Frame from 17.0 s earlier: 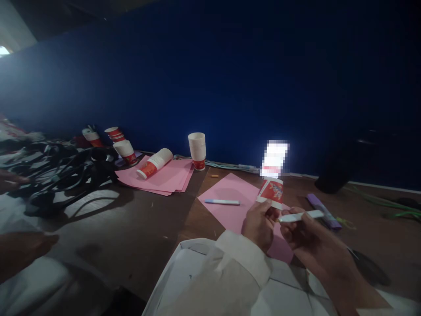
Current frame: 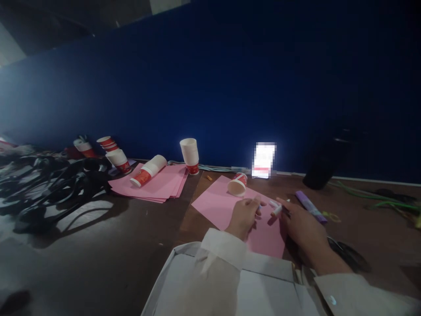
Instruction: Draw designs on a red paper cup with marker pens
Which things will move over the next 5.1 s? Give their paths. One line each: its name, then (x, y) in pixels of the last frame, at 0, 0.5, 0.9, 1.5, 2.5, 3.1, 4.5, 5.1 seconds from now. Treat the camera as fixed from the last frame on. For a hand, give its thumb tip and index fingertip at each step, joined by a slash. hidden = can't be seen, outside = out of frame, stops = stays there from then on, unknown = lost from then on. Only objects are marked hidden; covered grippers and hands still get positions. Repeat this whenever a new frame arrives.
white marker with orange end: (284, 203) (286, 203) (286, 202) (286, 202) (297, 202) (283, 205) (311, 207) (304, 208)
orange marker cap: (210, 178) (210, 178) (210, 178) hidden (253, 193) (252, 193) (261, 200) hidden
blue-purple marker cap: (259, 211) (264, 216) (262, 214) (275, 225) stops
left hand: (261, 194)/(265, 205) (268, 203)/(269, 214) (272, 212)/(272, 228) (217, 173)/(216, 170) (252, 188)/(252, 186) (249, 186)/(248, 189) (267, 197)/(270, 194) (272, 201)/(280, 200)
right hand: (281, 208)/(275, 199) (284, 210)/(275, 202) (283, 208)/(276, 201) (279, 202)/(278, 189) (285, 198)/(281, 193) (273, 201)/(270, 197) (295, 195)/(288, 191) (293, 196)/(284, 198)

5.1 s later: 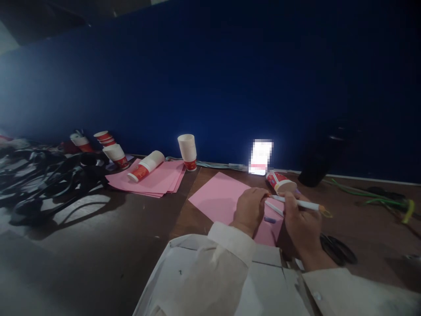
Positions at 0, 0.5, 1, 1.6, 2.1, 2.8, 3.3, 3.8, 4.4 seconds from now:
red and white paper cup: (281, 183) (281, 183) (281, 183) (276, 180) (257, 175) (246, 176) (237, 172) (243, 172) (247, 175)
white marker with orange end: (297, 203) (294, 200) (270, 187) (255, 192) stops
white marker with blue-purple end: (274, 209) (274, 209) (274, 209) (274, 209) (273, 208) (272, 206) (272, 205) (282, 200) (290, 194)
left hand: (267, 197)/(275, 196) (271, 200)/(277, 205) (256, 196)/(261, 201) (250, 194)/(248, 193) (265, 190)/(266, 183) (238, 178)/(242, 179) (227, 174)/(230, 177) (233, 176)/(238, 177) (245, 179)/(243, 181)

